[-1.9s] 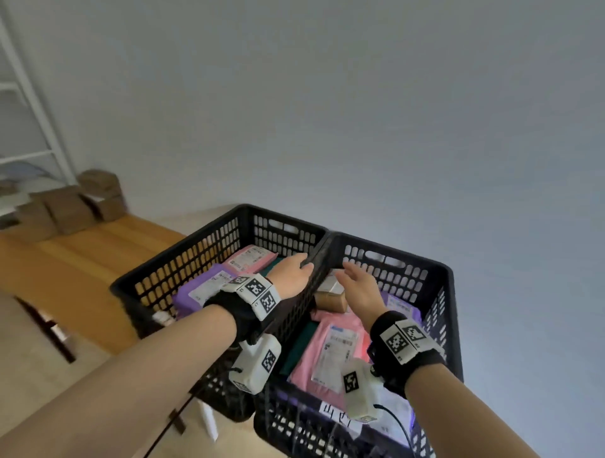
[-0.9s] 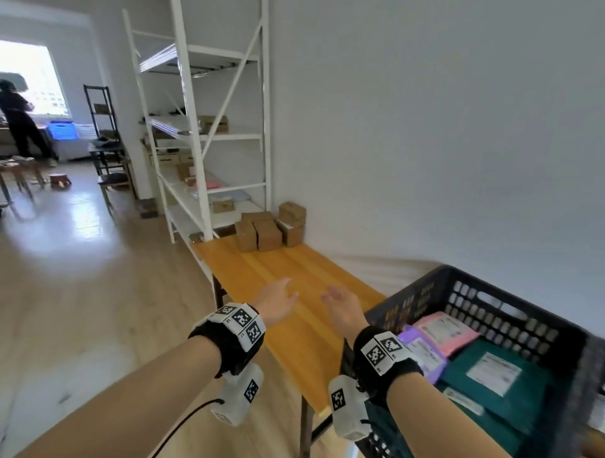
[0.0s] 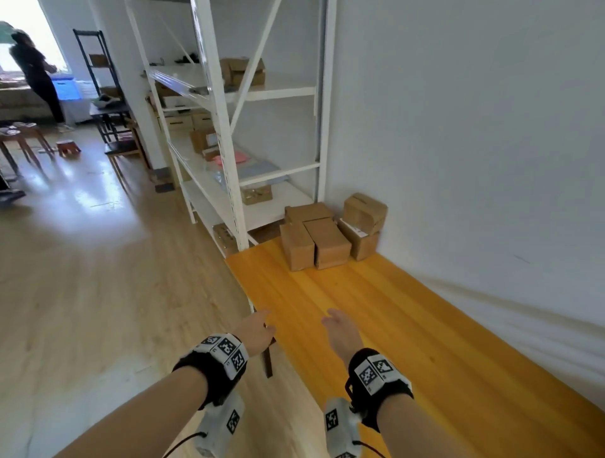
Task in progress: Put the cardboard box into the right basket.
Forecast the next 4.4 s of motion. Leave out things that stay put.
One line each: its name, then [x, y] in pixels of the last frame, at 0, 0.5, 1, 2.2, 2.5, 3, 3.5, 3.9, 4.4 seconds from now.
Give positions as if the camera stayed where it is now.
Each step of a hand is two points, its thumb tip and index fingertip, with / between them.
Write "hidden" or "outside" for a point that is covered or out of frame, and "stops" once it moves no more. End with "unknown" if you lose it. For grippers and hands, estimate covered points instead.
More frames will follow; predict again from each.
small cardboard box with blue-marked label: [297, 246] [297, 246] [297, 246] [295, 240] [296, 234] [318, 220] [316, 202] [320, 196] [319, 179]
left hand: [275, 320]/[268, 305] [266, 269]/[263, 262] [270, 234]/[271, 228] [278, 221]/[279, 233] [276, 208]/[284, 224] [291, 197]/[300, 202] [294, 173]/[303, 187] [297, 169]/[308, 178] [299, 176]/[304, 150]
right hand: [322, 315]/[329, 307] [305, 273]/[311, 274] [297, 253]/[306, 259] [290, 251]/[308, 253] [295, 245]/[309, 247] [329, 223]/[335, 234] [337, 207]/[325, 213] [325, 198]/[349, 210] [303, 191]/[343, 195]

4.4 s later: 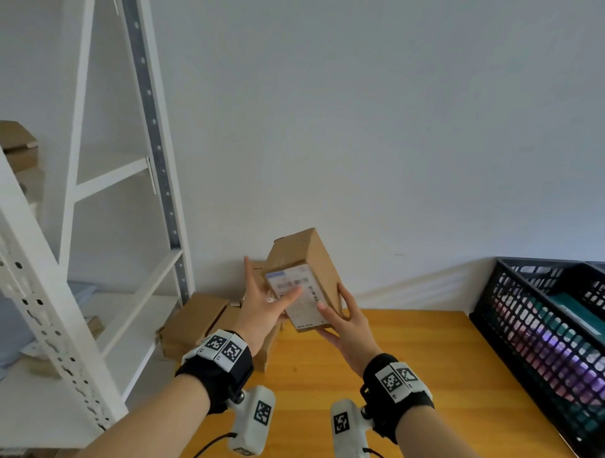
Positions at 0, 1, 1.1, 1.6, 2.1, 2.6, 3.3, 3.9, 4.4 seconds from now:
small cardboard box with blue-marked label: [302, 280] [298, 285] [297, 286] [317, 298] [425, 369] outside outside outside outside
left hand: [301, 292]/[254, 254] [280, 290]/[277, 268] [277, 290]/[274, 268] [298, 307]/[298, 279] [406, 370]/[411, 341] outside outside outside outside
right hand: [318, 307]/[335, 283] [302, 301]/[316, 270] [300, 301]/[314, 270] [319, 314]/[339, 284] [427, 389]/[461, 364] outside outside outside outside

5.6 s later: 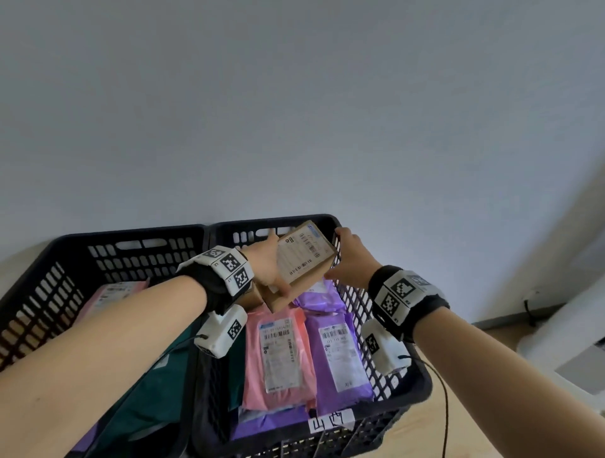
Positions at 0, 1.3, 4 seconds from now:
small cardboard box with blue-marked label: [298, 262] [316, 379] [331, 386]
purple mailer bag with white label: [338, 359] [338, 359] [324, 331]
left hand: [294, 299]/[281, 245] [300, 408]/[296, 353] [316, 414]/[313, 351]
right hand: [326, 276]/[335, 232] [315, 341]/[299, 324] [307, 293]/[305, 292]

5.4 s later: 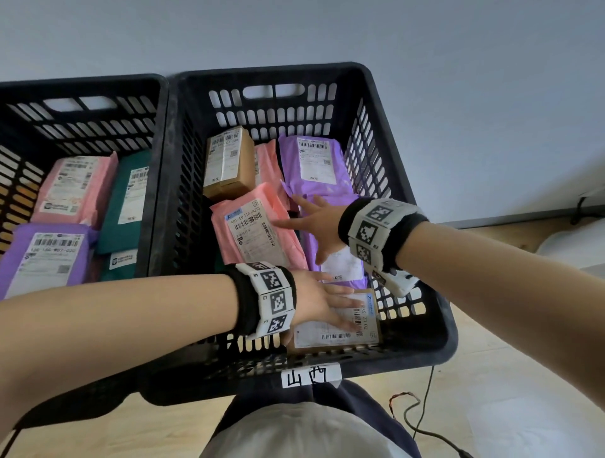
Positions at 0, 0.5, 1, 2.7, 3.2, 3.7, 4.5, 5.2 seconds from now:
pink mailer bag with white label: [257, 233] [257, 233] [254, 227] [274, 257] [279, 261] [280, 263] [262, 263] [262, 263]
left hand: [290, 350]/[357, 326] [287, 344]/[357, 326] [294, 340]/[362, 308] [286, 245]/[297, 196] [299, 243]/[297, 201] [297, 252]/[293, 209] [284, 244]/[288, 188] [122, 239]/[58, 166]
right hand: [322, 263]/[277, 221] [297, 257]/[280, 240] [307, 257]/[271, 230] [318, 244]/[320, 188] [322, 240]/[316, 192] [315, 244]/[307, 204] [309, 226]/[311, 179] [172, 235]/[165, 168]

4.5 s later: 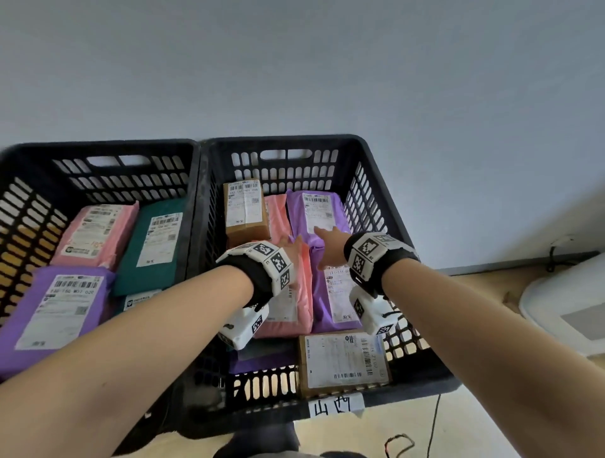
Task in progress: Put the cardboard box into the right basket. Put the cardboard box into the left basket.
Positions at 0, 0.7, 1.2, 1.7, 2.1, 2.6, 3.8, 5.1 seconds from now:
left hand: [296, 285]/[298, 235] [182, 272]/[136, 212] outside outside outside outside outside outside
right hand: [319, 268]/[318, 227] [222, 269]/[216, 215] outside outside outside outside outside outside

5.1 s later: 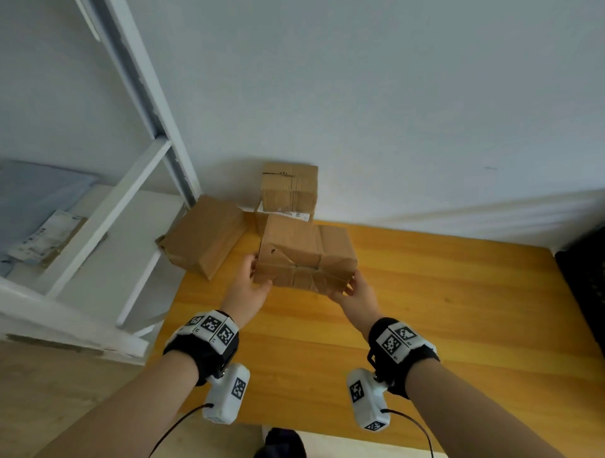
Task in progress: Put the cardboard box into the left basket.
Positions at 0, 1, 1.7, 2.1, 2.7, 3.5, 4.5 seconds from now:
taped cardboard box with yellow-marked label: [306, 255] [497, 267] [505, 231] [509, 196] [510, 204] [566, 288] outside
left hand: [273, 281]/[265, 256] [512, 260]/[473, 220] [533, 218]/[461, 130] [538, 247]/[468, 162] [502, 226]/[477, 151] [560, 290]/[567, 253] outside
right hand: [326, 289]/[338, 266] [565, 281]/[556, 270] [553, 283]/[561, 263] [566, 257]/[556, 245] [540, 246]/[584, 183] [578, 333]/outside outside

